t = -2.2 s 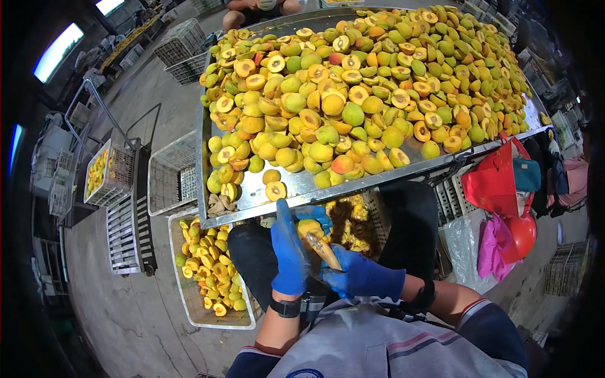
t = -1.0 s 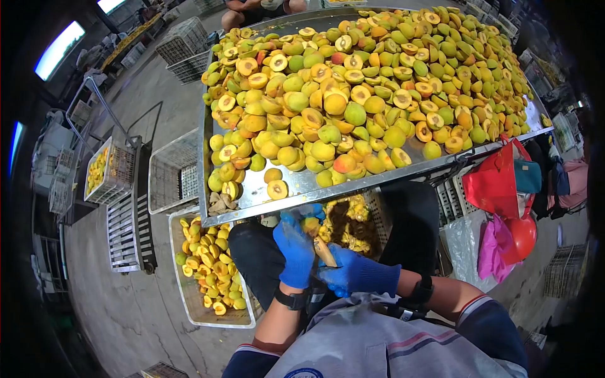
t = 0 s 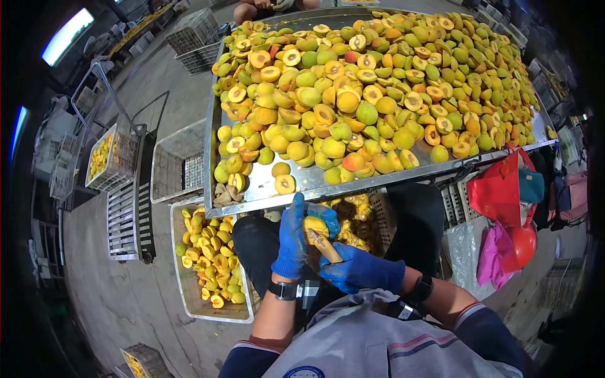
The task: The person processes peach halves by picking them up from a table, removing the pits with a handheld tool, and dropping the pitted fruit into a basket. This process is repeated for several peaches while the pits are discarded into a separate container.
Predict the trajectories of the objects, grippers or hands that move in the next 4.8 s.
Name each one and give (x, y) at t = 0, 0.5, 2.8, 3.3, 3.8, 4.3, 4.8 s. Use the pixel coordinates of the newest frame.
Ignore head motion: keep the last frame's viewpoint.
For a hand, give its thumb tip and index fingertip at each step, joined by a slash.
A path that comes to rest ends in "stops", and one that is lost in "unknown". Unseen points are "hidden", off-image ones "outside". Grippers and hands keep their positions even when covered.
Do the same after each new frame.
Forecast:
wooden-handled pitting tool: (325, 248) (318, 240) (330, 245) (354, 230) (363, 224) (340, 228) (339, 236)
yellow peach half: (315, 228) (317, 221) (329, 216) hidden hidden hidden hidden
yellow peach half: (234, 164) (234, 164) (234, 164) (234, 164) (233, 153) (307, 205) (320, 226)
left hand: (296, 198)/(323, 209) (305, 213)/(316, 205) (284, 188)/(328, 218) (186, 215)/(176, 215) (237, 155)/(229, 143) (276, 188)/(299, 183) (302, 208)/(324, 197)
right hand: (324, 273)/(329, 273) (324, 266)/(321, 258) (329, 255)/(330, 262) (350, 254)/(348, 251) (354, 245)/(355, 243) (332, 252)/(335, 241) (340, 255)/(348, 239)

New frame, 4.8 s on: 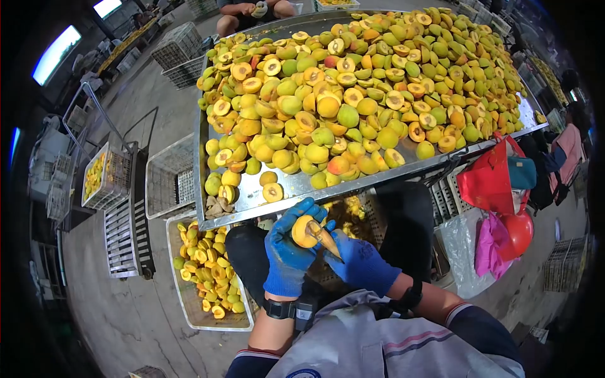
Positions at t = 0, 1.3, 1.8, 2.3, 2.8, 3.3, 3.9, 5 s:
wooden-handled pitting tool: (325, 239) (315, 258) (313, 259) (313, 256) (340, 242) (344, 235) (333, 242) (315, 252)
orange-yellow peach half: (231, 179) (231, 179) (231, 179) (231, 179) (231, 179) (227, 173) (284, 213) (298, 235)
left hand: (287, 214)/(307, 202) (275, 213)/(301, 215) (284, 206)/(311, 222) (274, 209)/(294, 207) (182, 214)/(176, 212) (247, 186)/(222, 161) (251, 195)/(294, 189) (272, 220)/(298, 214)
right hand: (328, 257)/(335, 241) (318, 280)/(321, 277) (314, 280)/(320, 280) (315, 282)/(314, 281) (338, 264)/(337, 260) (339, 259)/(339, 253) (329, 264)/(328, 252) (317, 280)/(318, 276)

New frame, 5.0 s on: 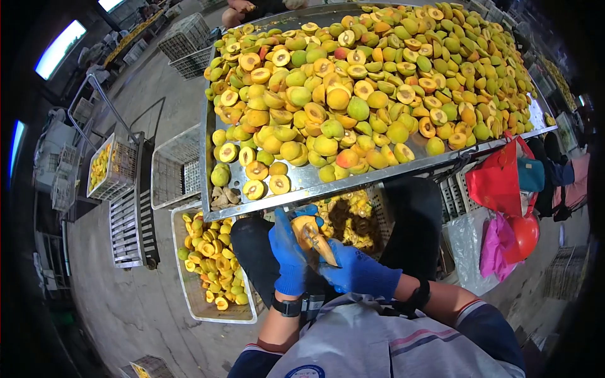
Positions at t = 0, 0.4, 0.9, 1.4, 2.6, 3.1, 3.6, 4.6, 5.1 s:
wooden-handled pitting tool: (321, 247) (319, 255) (320, 248) (319, 252) (314, 256) (332, 237) (340, 230) (337, 215) (330, 235)
orange-yellow peach half: (304, 230) (304, 233) (309, 224) (308, 228) (306, 236) (272, 223) hidden hidden hidden
yellow peach half: (253, 189) (253, 189) (253, 189) (253, 189) (253, 189) (253, 189) (249, 188) (315, 226) (298, 222)
left hand: (278, 213)/(306, 207) (277, 228)/(303, 212) (283, 218)/(301, 202) (280, 218)/(306, 207) (295, 210)/(318, 217) (248, 213)/(268, 202) (253, 181)/(236, 175) (299, 207)/(315, 199) (270, 201)/(299, 197)
right hand: (322, 276)/(324, 271) (318, 286)/(315, 273) (316, 275)/(314, 265) (317, 281)/(322, 262) (317, 283)/(323, 284) (331, 266)/(328, 262) (335, 253)/(335, 250) (327, 229)/(334, 216) (326, 257)/(330, 239)

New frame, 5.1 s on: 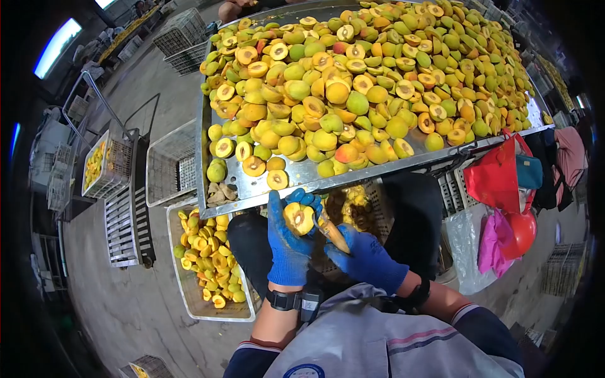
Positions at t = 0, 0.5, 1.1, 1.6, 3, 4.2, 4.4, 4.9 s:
wooden-handled pitting tool: (331, 232) (325, 236) (325, 240) (323, 243) (322, 246) (324, 248) (325, 250) (320, 248)
yellow peach half: (299, 218) (305, 224) (306, 223) (302, 223) (307, 222) stops
left hand: (269, 197)/(299, 192) (271, 206)/(309, 202) (266, 213)/(297, 202) (264, 216)/(302, 203) (288, 199)/(316, 207) (296, 194)/(321, 209) (291, 196)/(318, 209) (280, 201)/(314, 207)
right hand: (328, 254)/(331, 235) (329, 258)/(335, 235) (327, 261)/(336, 245) (324, 269)/(328, 248) (324, 279)/(318, 261) (324, 273)/(328, 271) stops

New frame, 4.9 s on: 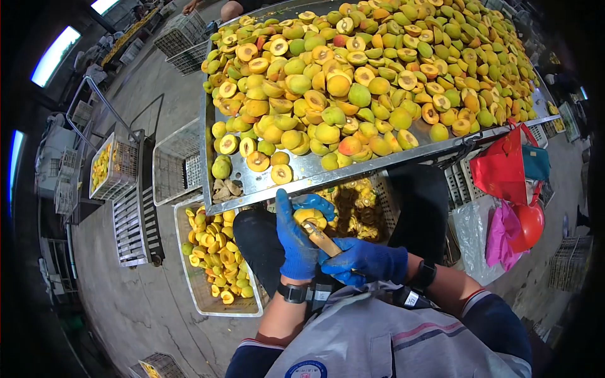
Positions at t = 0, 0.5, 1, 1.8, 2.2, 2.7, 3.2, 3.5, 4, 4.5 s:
wooden-handled pitting tool: (322, 241) (328, 237) (361, 210) (373, 212) (372, 211) (352, 213) (357, 208) (353, 204) (355, 222) (341, 215)
yellow-green peach half: (221, 169) (221, 169) (221, 169) (225, 150) (228, 140) (319, 204) (342, 217) (344, 223) (316, 203) (324, 207)
left hand: (281, 194)/(316, 200) (298, 186)/(325, 200) (189, 216)/(178, 218) (236, 161)/(220, 152) (234, 152)/(228, 139) (303, 186)/(314, 178) (328, 202)/(335, 191) (324, 195)/(343, 191) (271, 187)/(317, 177) (294, 184)/(325, 183)
right hand: (328, 268)/(331, 268) (331, 263)/(337, 266) (358, 226)/(358, 228) (366, 226)/(367, 229) (364, 226)/(365, 229) (342, 231)/(344, 224) (345, 225)/(348, 203) (350, 223)/(353, 211) (350, 239)/(357, 224) (349, 235)/(353, 217)

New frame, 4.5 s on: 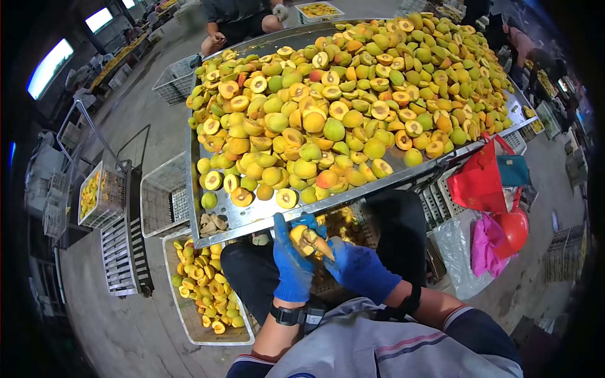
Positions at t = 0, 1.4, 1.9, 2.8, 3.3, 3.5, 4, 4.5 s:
wooden-handled pitting tool: (320, 245) (319, 257) (321, 257) (318, 248) (306, 250) (307, 252) stops
yellow-green peach half: (302, 239) hidden hidden hidden (288, 232) (289, 231) (296, 233) (297, 233)
left hand: (274, 219)/(303, 216) (295, 224)/(306, 228) (301, 226)/(310, 218) (298, 222)/(305, 226) (248, 216)/(290, 213) (254, 212)/(291, 212) (269, 212)/(292, 219) (275, 207)/(296, 219)
right hand: (328, 263)/(330, 246) (317, 281)/(314, 275) (314, 277)/(314, 270) (314, 271)/(316, 268) (314, 278)/(316, 268) (314, 275)/(313, 265) (310, 283)/(308, 262) (310, 280)/(308, 259)

